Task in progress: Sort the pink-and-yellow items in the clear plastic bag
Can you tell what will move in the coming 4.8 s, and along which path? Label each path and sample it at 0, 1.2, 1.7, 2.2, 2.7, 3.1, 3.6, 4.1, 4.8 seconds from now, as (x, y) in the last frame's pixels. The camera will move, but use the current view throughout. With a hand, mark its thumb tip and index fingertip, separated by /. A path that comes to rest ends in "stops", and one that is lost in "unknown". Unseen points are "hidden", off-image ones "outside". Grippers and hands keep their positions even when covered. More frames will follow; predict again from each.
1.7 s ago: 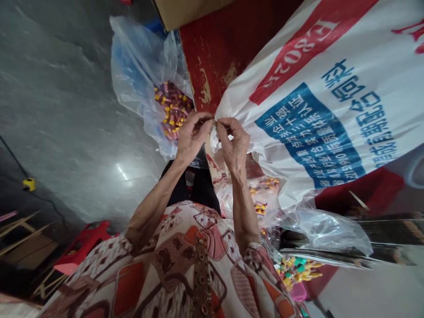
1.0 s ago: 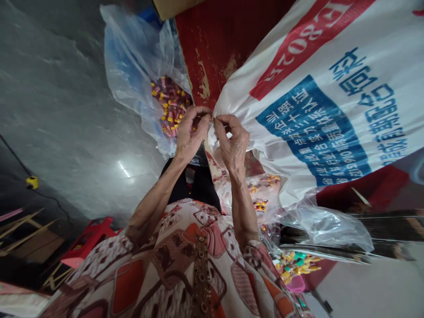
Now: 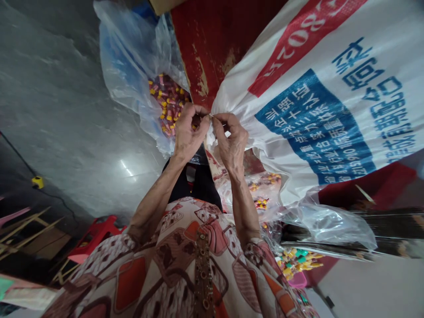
white woven sack with red and blue print: (335, 79) (334, 79) (333, 80) (335, 80) (330, 79) (329, 79) (329, 80) (326, 79) (325, 81)
left hand: (214, 111)/(205, 115) (215, 119)/(210, 121) (217, 116)/(211, 119) (217, 115)/(210, 119) (215, 117)/(211, 121) (213, 115)/(207, 118) (217, 112)/(209, 118) (216, 111)/(211, 116) (202, 106)/(197, 112)

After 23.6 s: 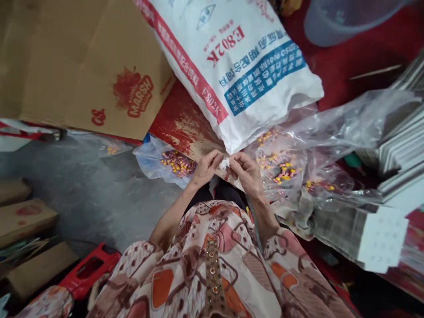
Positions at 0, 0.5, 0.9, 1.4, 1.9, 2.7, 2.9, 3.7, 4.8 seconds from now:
white tie string: (224, 164) (229, 161) (232, 165) (239, 161) (224, 172) (224, 195) (224, 202) (360, 239) hidden
clear plastic bag of pink-and-yellow items: (282, 159) (282, 159) (282, 159) (282, 159) (282, 159) (282, 159) (282, 159) (282, 159) (289, 154)
left hand: (224, 157)/(222, 165) (229, 161)/(229, 167) (232, 155)/(230, 161) (239, 159)/(236, 164) (220, 166)/(221, 169) (229, 195)/(230, 194) (225, 205)/(232, 198) unknown
right hand: (227, 157)/(227, 165) (235, 155)/(232, 163) (236, 157)/(235, 166) (239, 158)/(237, 164) (230, 182)/(229, 186) (232, 194)/(230, 191) (228, 201)/(226, 202) (373, 244)/(360, 238) (277, 194)/(271, 189)

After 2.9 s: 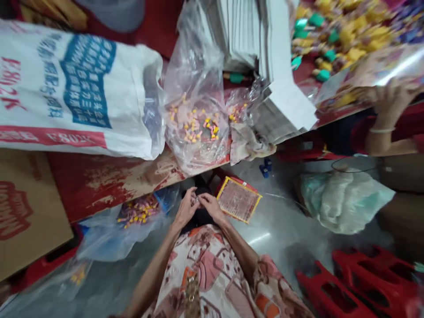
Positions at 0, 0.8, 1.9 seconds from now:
white tie string: (195, 200) (276, 117) hidden
right hand: (197, 195)/(196, 197) (282, 111)/(277, 116) (222, 148)/(216, 149)

